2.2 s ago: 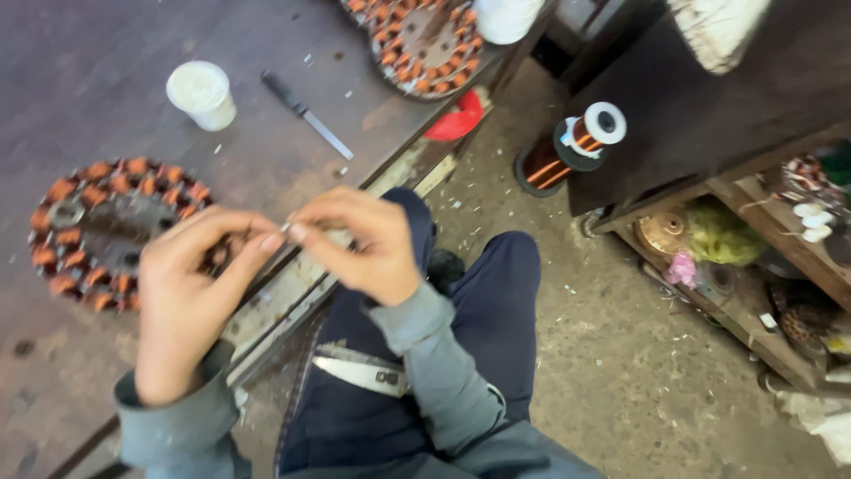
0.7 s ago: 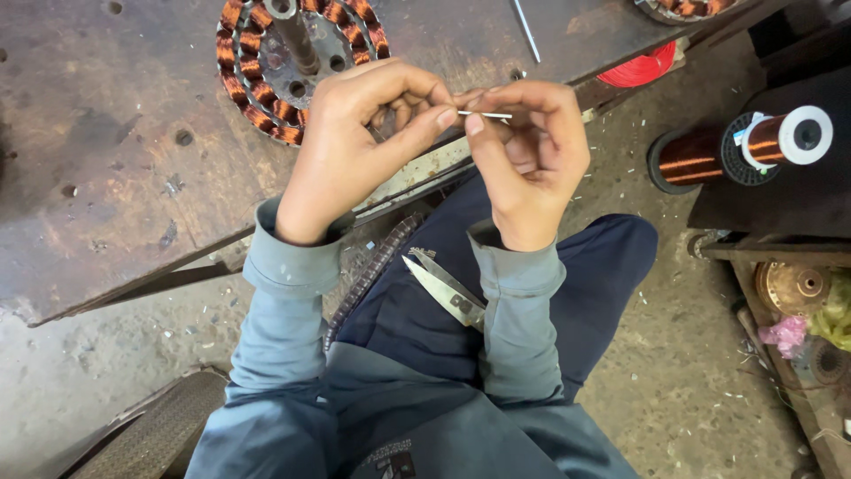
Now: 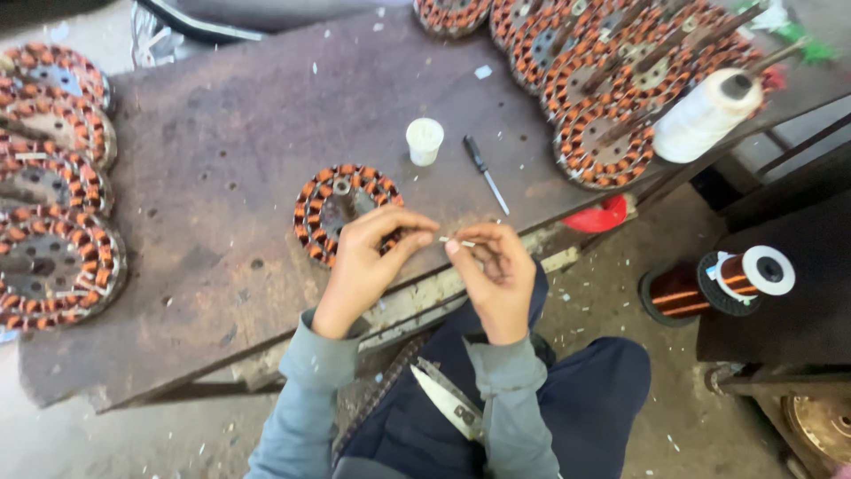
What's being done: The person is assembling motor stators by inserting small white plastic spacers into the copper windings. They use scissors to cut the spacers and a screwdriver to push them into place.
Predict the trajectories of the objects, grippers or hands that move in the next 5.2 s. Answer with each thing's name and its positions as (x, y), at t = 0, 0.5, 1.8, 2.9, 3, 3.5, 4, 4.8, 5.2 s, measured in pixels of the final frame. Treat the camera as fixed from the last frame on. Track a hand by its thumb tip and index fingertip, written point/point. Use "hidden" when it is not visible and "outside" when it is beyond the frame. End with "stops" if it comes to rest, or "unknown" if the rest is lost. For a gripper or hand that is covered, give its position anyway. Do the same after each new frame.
copper-wound stator with steel shaft: (348, 216) (348, 216) (348, 216) (348, 216) (348, 216) (348, 216) (379, 222) (386, 241) (389, 235)
thin white plastic sleeve: (456, 242) (450, 248) (440, 244) (421, 226) hidden hidden hidden hidden hidden
left hand: (429, 238)/(427, 223) (427, 243)/(429, 221) (417, 240)/(418, 230) (417, 230)/(419, 212) (412, 240)/(417, 213) (399, 244)/(396, 231) (365, 221)/(358, 220) (373, 237)/(356, 232) (374, 230)/(360, 228)
right hand: (453, 249)/(465, 235) (439, 253)/(444, 241) (434, 246)/(441, 239) (433, 235)/(436, 240) (431, 239)/(432, 246) (437, 234)/(439, 245) (616, 393)/(607, 406) (630, 404)/(663, 426) (491, 273)/(498, 278)

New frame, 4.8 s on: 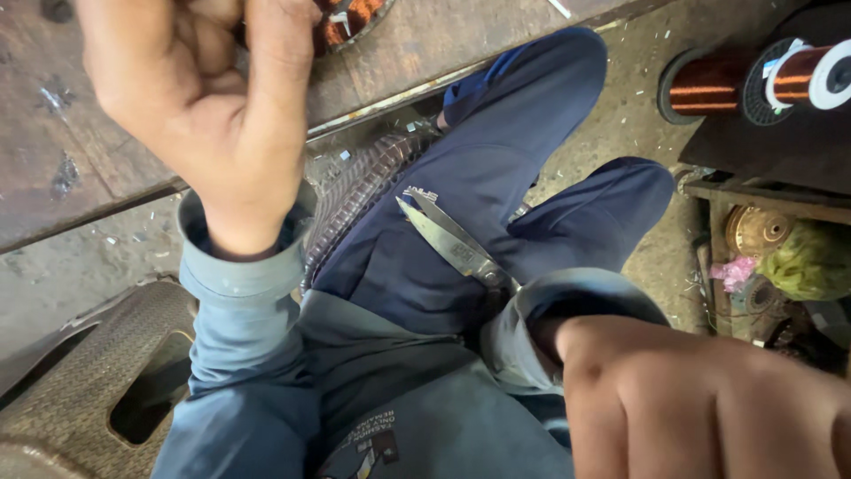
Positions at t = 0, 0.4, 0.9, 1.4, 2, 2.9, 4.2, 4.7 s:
copper-wound stator with steel shaft: (326, 13) outside outside outside outside outside outside outside
small white plastic spacer piece: hidden (513, 121) outside hidden hidden hidden hidden hidden
left hand: (285, 5)/outside outside outside (376, 35)/outside (297, 25)/outside outside outside outside
right hand: outside (566, 171)/(582, 188) outside (429, 51)/(440, 27) (327, 28)/outside outside (318, 10)/(326, 8) (312, 26)/(316, 18)

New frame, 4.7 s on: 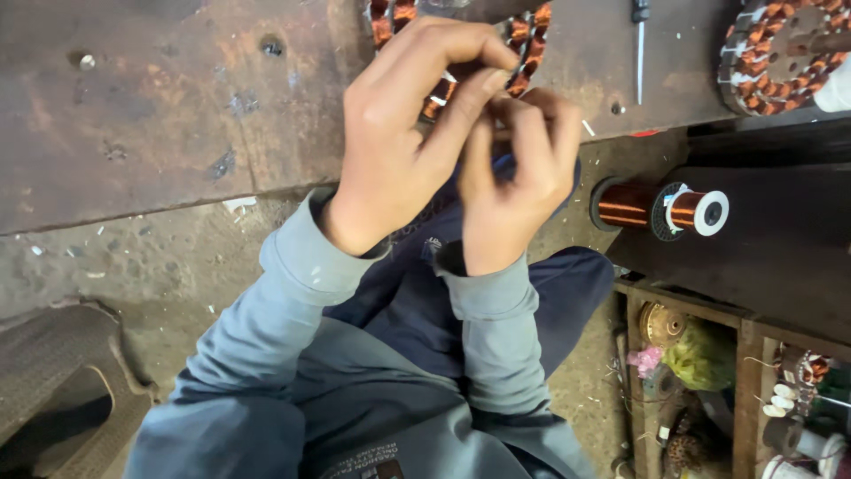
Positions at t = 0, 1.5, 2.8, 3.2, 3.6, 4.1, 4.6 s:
copper-wound stator with steel shaft: (460, 33) (519, 78) (496, 78) (499, 65) (488, 30) (473, 47) (465, 51)
thin white plastic sleeve: hidden (522, 104) (513, 125) (520, 117) (514, 112) (509, 108) (506, 108)
left hand: (492, 67)/(489, 59) (514, 84)/(519, 59) (509, 110)/(518, 100) (509, 109)/(525, 88) (511, 149)/(520, 129) (501, 179)/(513, 154) (495, 177)/(510, 148)
right hand: (485, 110)/(495, 108) (535, 175)/(566, 130) (496, 123)/(553, 69) (505, 122)/(548, 85) (513, 133)/(529, 101) (503, 111)/(523, 106) (503, 106)/(516, 108)

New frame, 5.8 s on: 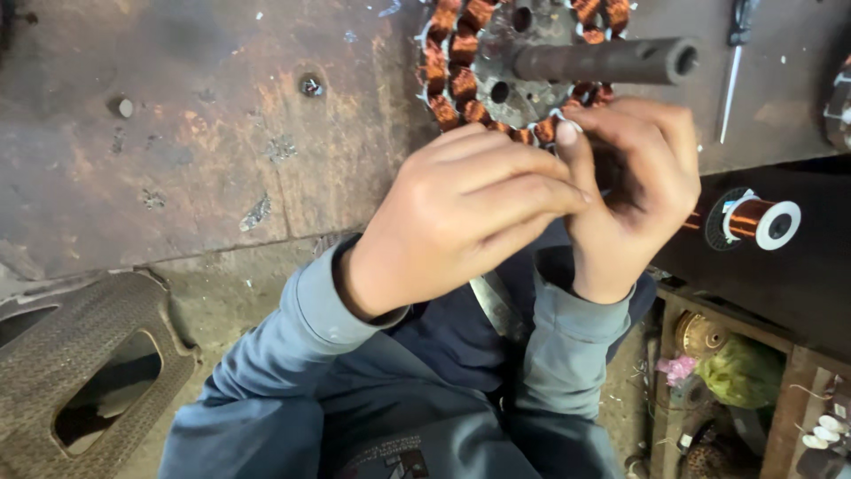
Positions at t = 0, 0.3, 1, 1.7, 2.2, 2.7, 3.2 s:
copper-wound stator with steel shaft: (524, 53) (551, 71) (591, 166) (576, 169) (557, 158) (588, 184) (588, 184)
thin white plastic sleeve: (568, 120) (573, 122) (546, 164) hidden hidden hidden hidden
left hand: (561, 213)/(574, 195) (565, 185)/(577, 167) (534, 145)/(537, 114) (530, 147)/(533, 127) (512, 138)/(527, 122) (478, 164)/(482, 140) (467, 278)/(459, 274)
right hand: (563, 120)/(578, 118) (575, 137)/(597, 116) (546, 208)/(587, 179) (564, 206)/(571, 160) (550, 219)/(554, 170) (543, 244)/(566, 199) (523, 225)/(550, 205)

